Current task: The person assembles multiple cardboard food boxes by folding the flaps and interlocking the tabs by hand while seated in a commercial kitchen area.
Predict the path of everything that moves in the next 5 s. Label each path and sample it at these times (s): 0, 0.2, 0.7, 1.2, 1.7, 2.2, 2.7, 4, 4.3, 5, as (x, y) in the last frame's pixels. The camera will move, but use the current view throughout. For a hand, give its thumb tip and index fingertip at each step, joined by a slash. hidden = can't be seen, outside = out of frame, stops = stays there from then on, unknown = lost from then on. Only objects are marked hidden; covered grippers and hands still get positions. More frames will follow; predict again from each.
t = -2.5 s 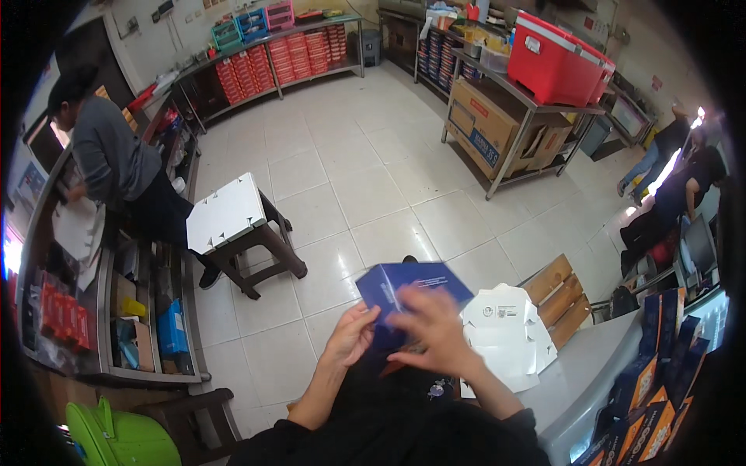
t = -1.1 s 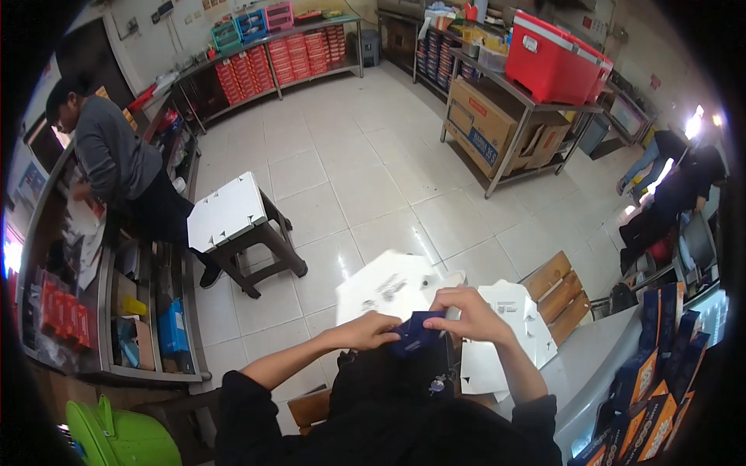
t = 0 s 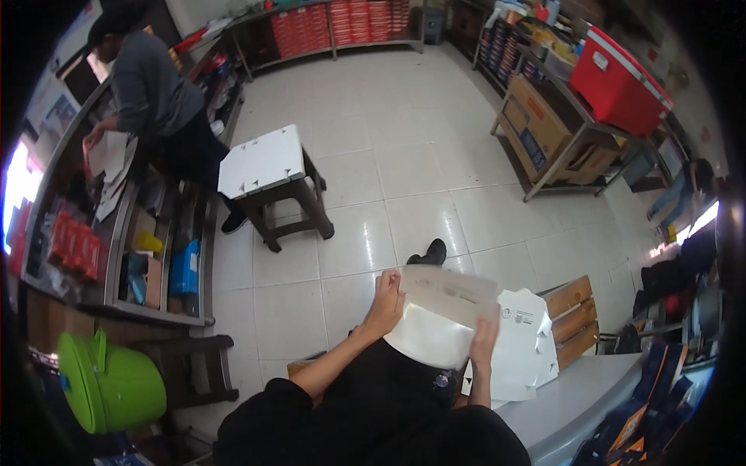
orange and navy cardboard food box: (441, 317) (433, 328) (431, 336) (431, 339) (457, 326) (439, 335) (424, 315) (409, 316) (410, 316) (445, 288)
left hand: (400, 286)/(397, 269) (389, 310)/(392, 301) (397, 311)/(397, 315) (399, 326)/(400, 317) (441, 327)/(456, 295) (441, 313)/(449, 279) (396, 280)/(393, 274) (373, 324)/(395, 310) (384, 331)/(395, 303) (411, 275)/(416, 279)
right hand: (480, 316)/(483, 303) (479, 333)/(479, 321) (475, 333)/(465, 337) (469, 339)/(461, 333) (468, 360)/(482, 317) (464, 338)/(471, 304) (458, 316)/(458, 308) (421, 346)/(415, 326) (425, 342)/(421, 323) (500, 290)/(504, 280)

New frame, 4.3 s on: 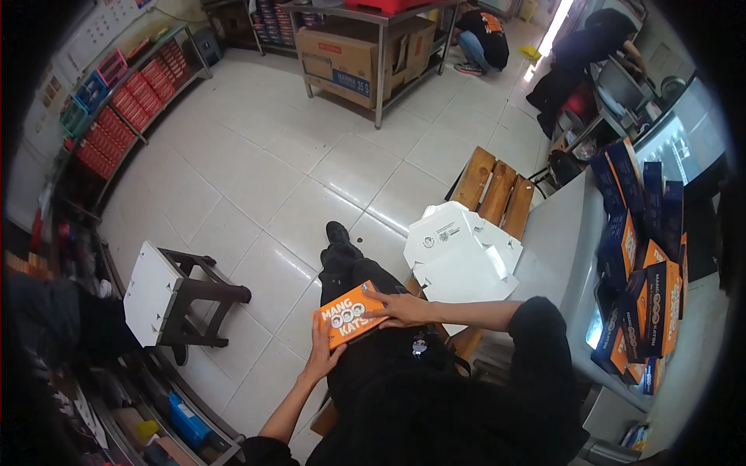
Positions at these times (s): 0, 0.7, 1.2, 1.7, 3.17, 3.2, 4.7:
orange and navy cardboard food box: (352, 316) (347, 285) (352, 280) (690, 288) stops
orange and navy cardboard food box: (459, 255) (459, 255) (459, 255) (459, 255) (340, 254) (344, 253) (366, 292)
left hand: (346, 343)/(331, 316) (307, 303)/(316, 300) (279, 309)/(293, 274) (412, 276)/(405, 218) (360, 275)/(371, 267) (361, 278)/(373, 272) (345, 279)/(344, 284)
right hand: (383, 325)/(365, 314) (397, 244)/(395, 230) (408, 251)/(409, 223) (676, 308)/(704, 320) (385, 313)/(380, 284) (386, 313)/(382, 284) (381, 314)/(379, 266)

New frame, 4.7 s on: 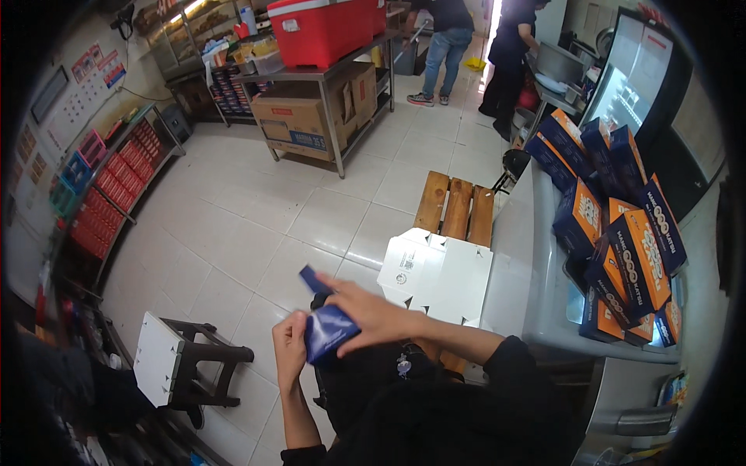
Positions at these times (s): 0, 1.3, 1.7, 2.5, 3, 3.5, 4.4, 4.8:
orange and navy cardboard food box: (329, 324) (316, 352) (341, 322) (308, 313) (331, 358) (350, 344) (351, 352) (354, 353)
left hand: (307, 315)/(310, 321) (313, 334)/(317, 327) (335, 351)/(334, 349) (280, 335)/(228, 319) (248, 341)/(245, 335) (315, 362)/(314, 358) (300, 357)/(318, 359) (325, 363)/(329, 362)
right hand: (341, 339)/(330, 298) (322, 338)/(313, 321) (330, 325)/(333, 313) (340, 357)/(343, 350) (332, 332)/(326, 300) (378, 318)/(367, 306) (371, 317)/(375, 328) (372, 331)/(377, 324)

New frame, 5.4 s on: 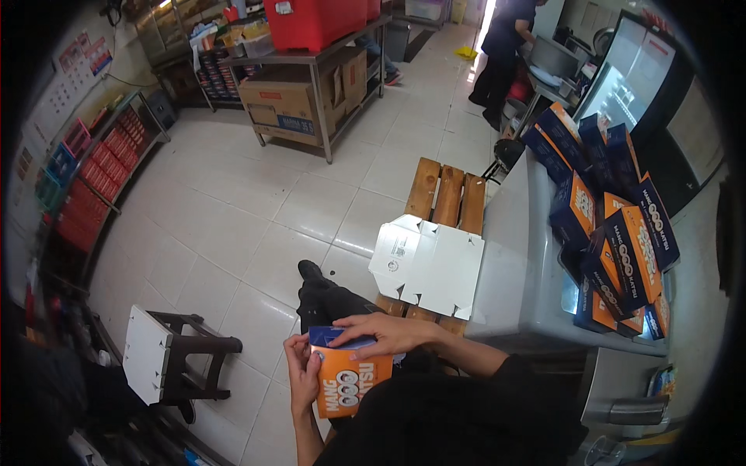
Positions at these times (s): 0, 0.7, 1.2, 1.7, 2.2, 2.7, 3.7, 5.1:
orange and navy cardboard food box: (350, 373) (345, 346) (378, 392) (381, 390) (385, 396) (372, 382) (324, 353) (461, 198)
left hand: (318, 349)/(307, 328) (292, 363)/(283, 346) (343, 387)/(328, 372) (369, 413)/(364, 385) (366, 401)/(369, 389) (338, 374)/(351, 373) (280, 364)/(292, 360) (298, 330)/(307, 331)
right hand: (356, 358)/(337, 343) (355, 316)/(354, 296) (424, 402)/(382, 367) (408, 391)/(381, 373) (400, 376)/(392, 369) (385, 376)/(376, 342) (348, 342)/(343, 311) (446, 243)/(455, 227)

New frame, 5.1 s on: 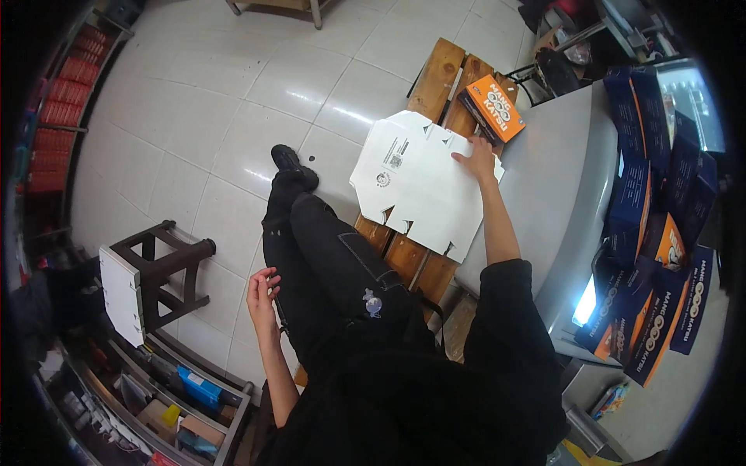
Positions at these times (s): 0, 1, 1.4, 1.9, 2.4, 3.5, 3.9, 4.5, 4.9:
bunch of flat white box blanks: (424, 184) (404, 178) (324, 156) (298, 189) (332, 238) (348, 229) (324, 228) (326, 235) (307, 249)
left hand: (260, 271)/(271, 267) (317, 240)/(311, 227) (279, 228)/(249, 202) (259, 262)/(231, 256) (296, 283)/(301, 273) (302, 255)/(293, 253) (281, 252)/(281, 247) (337, 303)/(324, 293) (316, 302)/(314, 302)
right hand: (455, 153)/(471, 136) (442, 176)/(451, 154) (416, 193)/(419, 157) (348, 204)/(357, 179) (371, 235)/(371, 212) (375, 220)/(383, 202) (368, 287)/(342, 272) (360, 294)/(364, 271) (325, 292)/(329, 269)

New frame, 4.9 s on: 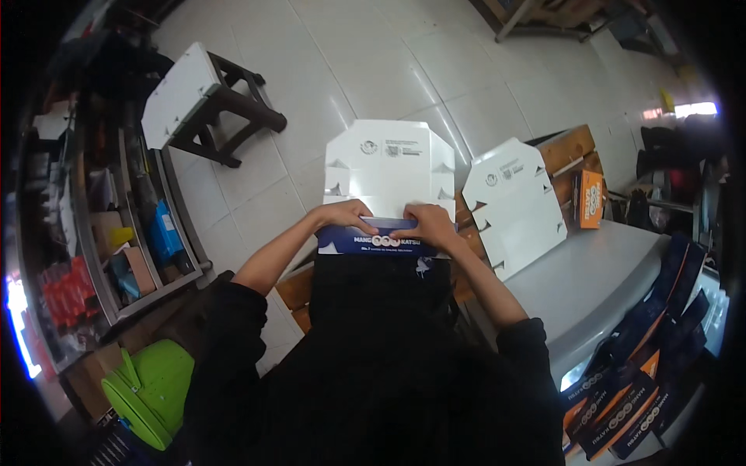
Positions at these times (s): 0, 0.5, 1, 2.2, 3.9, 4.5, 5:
bunch of flat white box blanks: (388, 189) (396, 189) (396, 173) (406, 167) (413, 184) (415, 215) (411, 241)
left hand: (377, 231)/(371, 232) (385, 201)/(392, 177) (386, 210)/(383, 204) (362, 210)/(351, 192) (377, 122)/(378, 114) (360, 193)/(351, 165) (372, 291)/(350, 248)
right hand: (395, 229)/(407, 215) (397, 206)/(402, 188) (403, 213)/(410, 211) (448, 218)/(454, 202) (474, 149)/(487, 130) (480, 211)/(475, 183) (507, 166)/(457, 178)

